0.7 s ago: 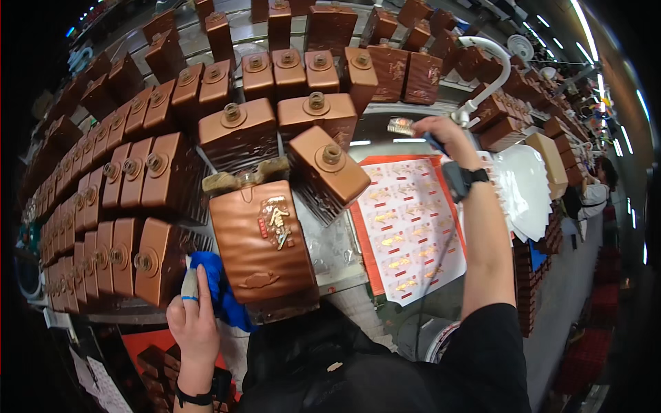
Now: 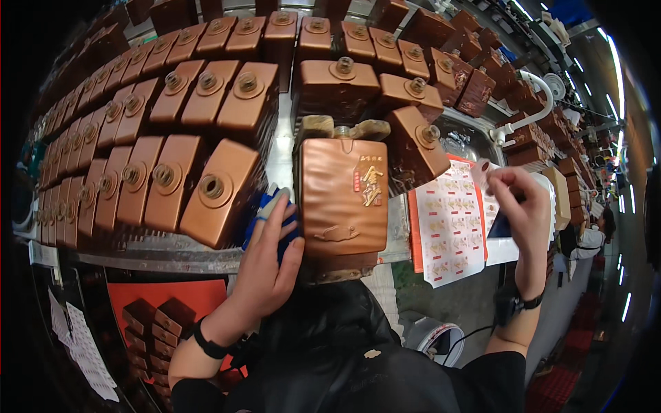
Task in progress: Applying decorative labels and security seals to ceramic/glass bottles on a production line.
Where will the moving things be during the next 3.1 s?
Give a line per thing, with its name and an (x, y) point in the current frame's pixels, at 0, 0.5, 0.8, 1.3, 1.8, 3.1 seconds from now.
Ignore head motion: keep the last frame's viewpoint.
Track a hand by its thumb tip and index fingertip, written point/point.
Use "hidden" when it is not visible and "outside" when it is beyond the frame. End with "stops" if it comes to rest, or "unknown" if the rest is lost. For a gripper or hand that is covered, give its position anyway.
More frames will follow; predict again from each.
small gold and red label: (481, 176) (343, 240) (350, 237) stops
dark blue scraper card: (501, 224) (393, 280) (390, 278) (382, 277) stops
left hand: (298, 242)/(285, 196) (309, 227)/(300, 192) (335, 241)/(298, 186) (331, 248)/(297, 191) (335, 245)/(296, 190) (338, 235)/(293, 182)
right hand: (490, 182)/(488, 178) (365, 245)/(360, 239) (371, 245)/(370, 236) (365, 243)/(367, 232) (364, 241)/(368, 231) (361, 237)/(394, 192)

